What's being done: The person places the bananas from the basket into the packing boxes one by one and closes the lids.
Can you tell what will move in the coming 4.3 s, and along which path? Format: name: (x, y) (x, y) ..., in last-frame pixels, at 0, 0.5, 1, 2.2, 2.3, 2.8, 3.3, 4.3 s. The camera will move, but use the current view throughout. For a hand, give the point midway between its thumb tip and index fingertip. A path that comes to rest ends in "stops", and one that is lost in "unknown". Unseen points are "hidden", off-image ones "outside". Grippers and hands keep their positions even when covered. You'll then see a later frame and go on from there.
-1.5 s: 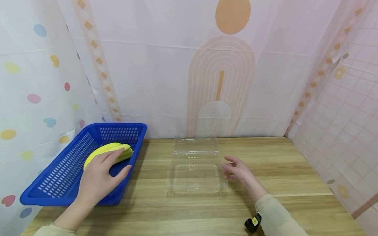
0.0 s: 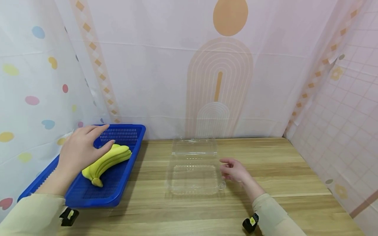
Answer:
left hand: (104, 135) (103, 129) (105, 128) (111, 137) (112, 138) (116, 143) unknown

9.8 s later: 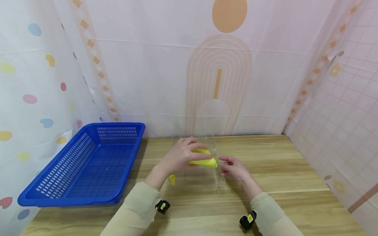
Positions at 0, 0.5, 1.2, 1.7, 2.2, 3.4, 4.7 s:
bunch of yellow bananas: (193, 159) (196, 166) (196, 171) (196, 170) (195, 169) stops
left hand: (197, 161) (203, 170) (202, 174) (200, 172) (201, 172) (187, 162) (157, 142)
right hand: (210, 161) (210, 160) (210, 161) (211, 161) (211, 160) (212, 160) (215, 146)

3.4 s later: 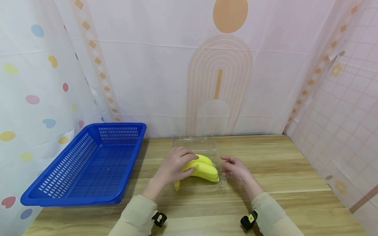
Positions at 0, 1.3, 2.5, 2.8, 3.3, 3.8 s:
clear plastic clamshell box: (196, 168) (196, 168) (196, 168) (196, 168) (196, 168) (195, 159)
left hand: (188, 162) (158, 143) (155, 144) (155, 144) (159, 142) (160, 140)
right hand: (212, 160) (215, 147) (214, 143) (213, 143) (210, 143) (210, 139)

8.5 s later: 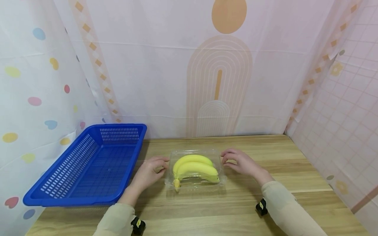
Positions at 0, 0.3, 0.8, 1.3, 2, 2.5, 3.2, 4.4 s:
left hand: (158, 169) (158, 168) (156, 165) (156, 167) (160, 175) (161, 177) (161, 180) (161, 182)
right hand: (215, 164) (215, 164) (215, 164) (218, 162) (215, 170) (214, 172) (213, 175) (213, 176)

